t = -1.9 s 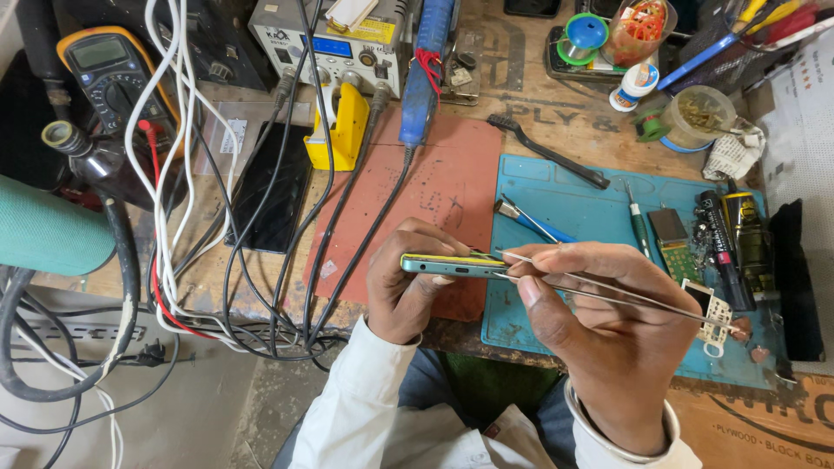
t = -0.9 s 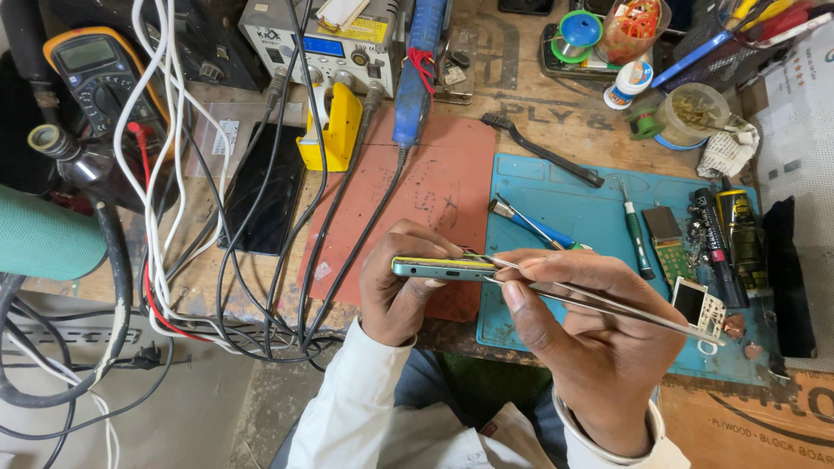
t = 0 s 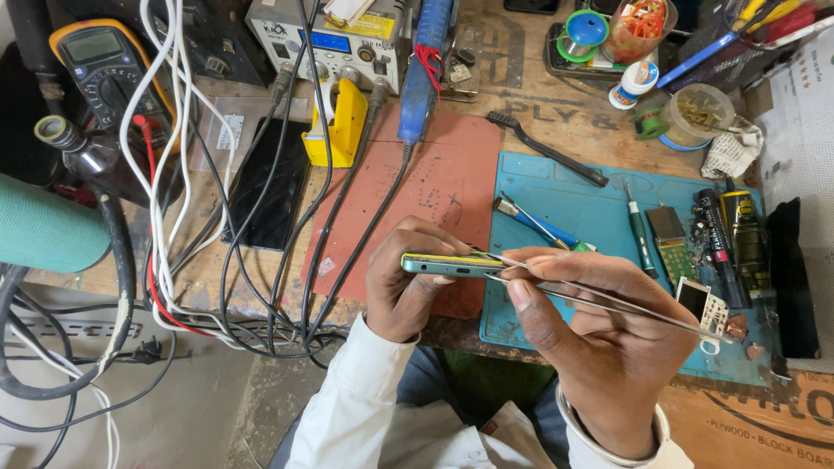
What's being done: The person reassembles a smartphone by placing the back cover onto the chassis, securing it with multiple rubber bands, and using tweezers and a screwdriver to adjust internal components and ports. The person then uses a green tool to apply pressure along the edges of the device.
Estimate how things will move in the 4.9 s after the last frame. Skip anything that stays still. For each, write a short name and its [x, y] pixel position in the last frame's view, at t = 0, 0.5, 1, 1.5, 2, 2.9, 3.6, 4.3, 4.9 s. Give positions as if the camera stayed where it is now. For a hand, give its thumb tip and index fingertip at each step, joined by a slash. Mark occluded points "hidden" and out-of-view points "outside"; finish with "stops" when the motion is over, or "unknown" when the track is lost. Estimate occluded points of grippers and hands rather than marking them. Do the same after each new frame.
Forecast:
smartphone chassis with rubber bands: [455, 264] [456, 266] [456, 267] [457, 270] [458, 272] [458, 271] [453, 267] [423, 275] [440, 271]
curved metal tweezers: [610, 301] [613, 312] [613, 293] [617, 306] [616, 305] [620, 304] [612, 303] [579, 305] [599, 287]
left hand: [449, 277]/[447, 252] [451, 278]/[449, 253] [453, 280]/[448, 253] [451, 280]/[449, 253] [451, 285]/[449, 256] [451, 279]/[449, 254] [448, 277]/[446, 254] [470, 292]/[430, 256] [481, 288]/[437, 257]
right hand: [522, 288]/[545, 266] [518, 287]/[544, 277] [526, 285]/[542, 265] [525, 292]/[547, 277] [530, 291]/[549, 275] [529, 291]/[547, 281] [533, 288]/[545, 269] [506, 296]/[528, 278] [515, 289]/[544, 269]

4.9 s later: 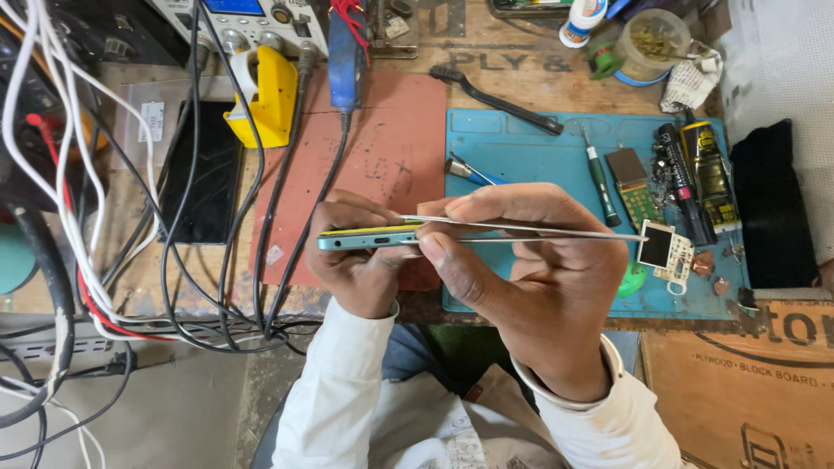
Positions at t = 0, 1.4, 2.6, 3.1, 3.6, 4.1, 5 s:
smartphone chassis with rubber bands: [378, 238] [393, 240] [390, 239] [399, 239] [326, 139] [367, 135] [389, 195]
curved metal tweezers: [524, 232] [456, 252] [406, 248] [544, 176] [512, 286] [521, 291] [412, 282]
left hand: [419, 251]/[377, 224] [427, 256]/[389, 228] [427, 250]/[390, 228] [429, 255]/[385, 228] [393, 219]/[416, 182] [372, 214]/[384, 184] [401, 212]/[380, 181]
right hand: [438, 245]/[465, 221] [430, 250]/[454, 240] [420, 249]/[438, 228] [510, 198]/[513, 177] [491, 267]/[501, 247] [500, 270]/[506, 248] [515, 186]/[520, 175]

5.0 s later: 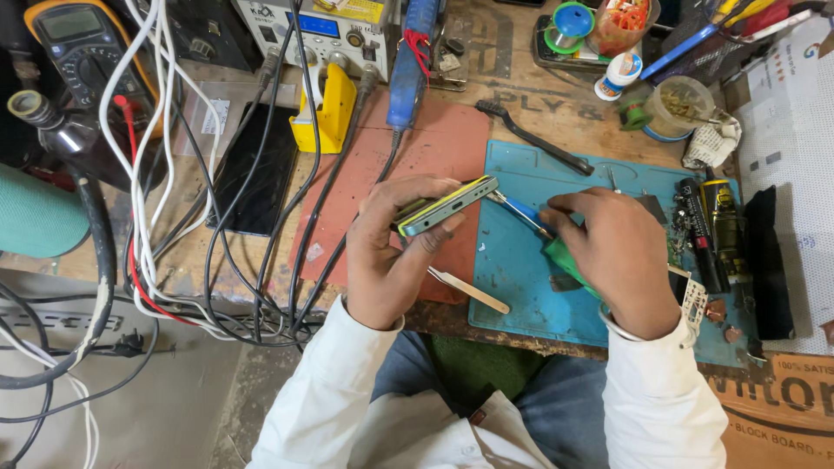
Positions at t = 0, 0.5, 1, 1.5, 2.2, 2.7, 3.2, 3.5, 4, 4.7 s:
smartphone chassis with rubber bands: [446, 206] [432, 198] [439, 212] [445, 213] [457, 220] [432, 222] [470, 201] [405, 175] [363, 170] [337, 172]
small blue-handled brush: [525, 211] [518, 208] [532, 186] [546, 316] [553, 287] [478, 172] [386, 153] stops
green tool with metal shaft: [568, 261] [568, 261] [568, 261] [568, 261] [568, 261] [568, 261] [568, 261] [568, 261] [577, 254] [493, 347]
left hand: [453, 223]/[440, 192] [439, 207]/[427, 190] [444, 221]/[435, 204] [450, 221]/[437, 205] [449, 232]/[448, 215] [466, 258]/[472, 238] [442, 214]/[400, 164] [339, 185]/[441, 155] [303, 190]/[384, 135] [276, 208]/[378, 152]
right hand: [548, 215]/[553, 206] [538, 219]/[539, 212] [539, 199]/[544, 171] [540, 278]/[551, 249] [536, 250]/[552, 237] [518, 250]/[531, 199] [538, 238]/[531, 225] [477, 259]/[493, 228] [558, 267]/[595, 233] [509, 369]/[512, 326]

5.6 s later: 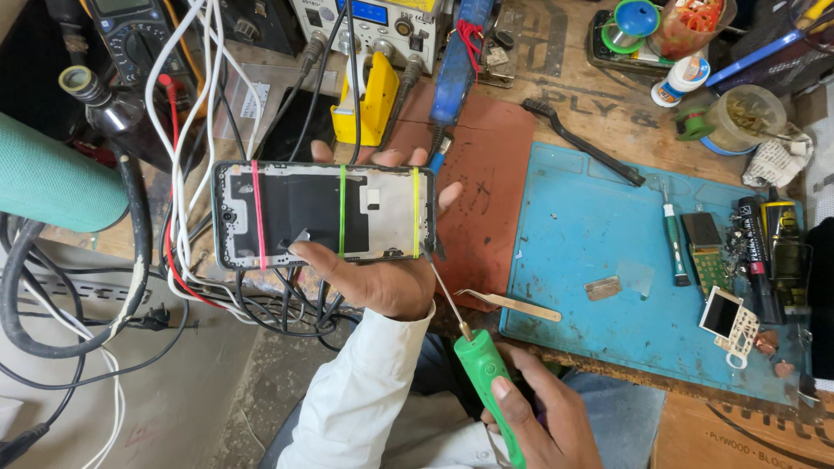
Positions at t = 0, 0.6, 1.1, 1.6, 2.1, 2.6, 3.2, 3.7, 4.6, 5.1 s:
smartphone chassis with rubber bands: [326, 214] [316, 222] [326, 210] [335, 206] [340, 203] [350, 199] [365, 191] [387, 187] [430, 191] [452, 200]
green tool with metal shaft: [487, 374] [479, 369] [485, 360] [491, 354] [493, 348] [504, 347] [520, 344] [560, 338] [582, 320] [587, 305]
left hand: [288, 253]/[320, 144] [273, 256]/[303, 153] [278, 250]/[323, 148] [282, 240]/[341, 143] [284, 237]/[347, 141] [285, 233]/[359, 135] [286, 235]/[385, 141] [299, 217]/[405, 141] [336, 206]/[461, 147] [364, 209]/[493, 168]
right hand: [502, 381]/[492, 346] [495, 371]/[486, 342] [499, 366]/[491, 335] [504, 361]/[494, 334] [508, 355]/[498, 329] [516, 352]/[508, 323] [532, 352]/[528, 321] [566, 359]/[576, 322] [578, 342]/[598, 303] [589, 329]/[605, 291]

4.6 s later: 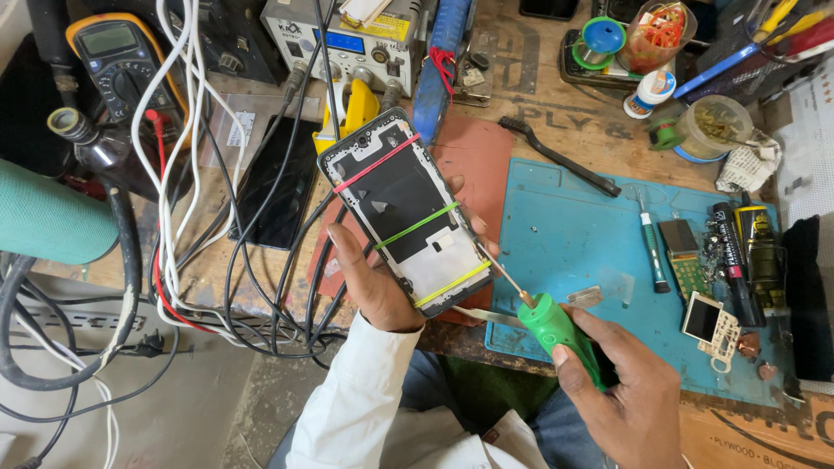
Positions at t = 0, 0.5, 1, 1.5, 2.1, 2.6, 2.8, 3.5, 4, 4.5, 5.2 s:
smartphone chassis with rubber bands: [407, 212] [427, 221] [407, 208] [391, 207] [382, 210] [379, 210] [382, 210] [404, 221] [413, 237] [403, 235] [383, 232]
green tool with metal shaft: [555, 332] [556, 318] [518, 357] [489, 370] [471, 363] [474, 367] [473, 367] [505, 365] [526, 365] [496, 367] [508, 383]
left hand: [315, 231]/[434, 168] [340, 234]/[466, 188] [330, 213]/[445, 168] [313, 221]/[420, 164] [307, 228]/[413, 164] [305, 228]/[413, 168] [307, 230]/[414, 168] [330, 218]/[426, 173] [333, 218]/[426, 171] [322, 224]/[413, 175] [302, 229]/[378, 171]
right hand: [560, 353]/[578, 313] [569, 340]/[583, 301] [521, 367]/[523, 323] [492, 381]/[497, 344] [473, 374]/[478, 338] [475, 377]/[480, 338] [476, 377]/[483, 337] [508, 379]/[517, 338] [532, 381]/[537, 343] [497, 382]/[510, 344] [510, 402]/[522, 359]

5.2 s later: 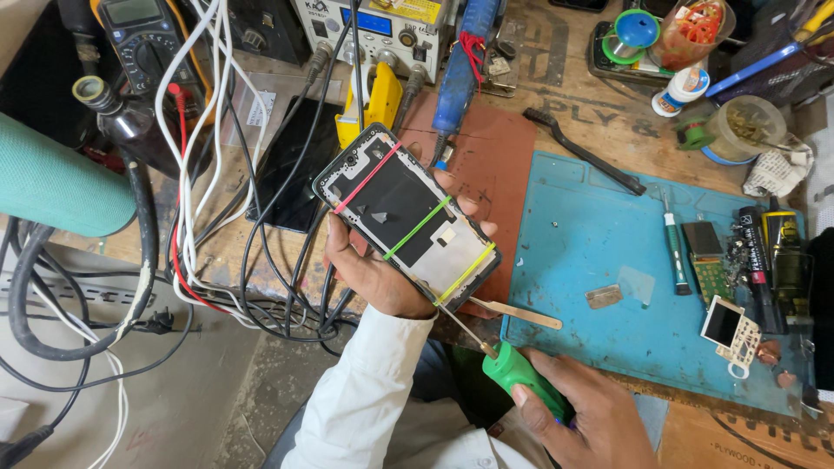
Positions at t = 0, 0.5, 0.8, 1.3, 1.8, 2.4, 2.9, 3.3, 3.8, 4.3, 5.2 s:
smartphone chassis with rubber bands: [407, 219] [389, 218] [381, 218] [375, 219] [364, 219] [362, 221] [364, 219] [365, 216] [364, 218] [356, 211] [349, 220]
green tool with metal shaft: [521, 378] [509, 377] [501, 375] [484, 371] [518, 391] [502, 392] [533, 384] [526, 383] [526, 389] [514, 390] [511, 383]
left hand: [325, 212]/[405, 155] [303, 234]/[373, 155] [296, 240]/[368, 161] [289, 248]/[353, 164] [290, 245]/[345, 160] [281, 249]/[327, 161] [290, 241]/[344, 161] [291, 241]/[345, 156] [286, 238]/[351, 157] [276, 243]/[361, 159] [266, 259]/[348, 165]
right hand: [523, 396]/[536, 355] [510, 393]/[518, 346] [501, 388]/[509, 343] [484, 382]/[492, 342] [521, 403]/[526, 366] [506, 402]/[511, 366] [538, 392]/[544, 355] [531, 393]/[535, 356] [531, 400]/[535, 359] [525, 401]/[516, 357] [519, 389]/[516, 353]

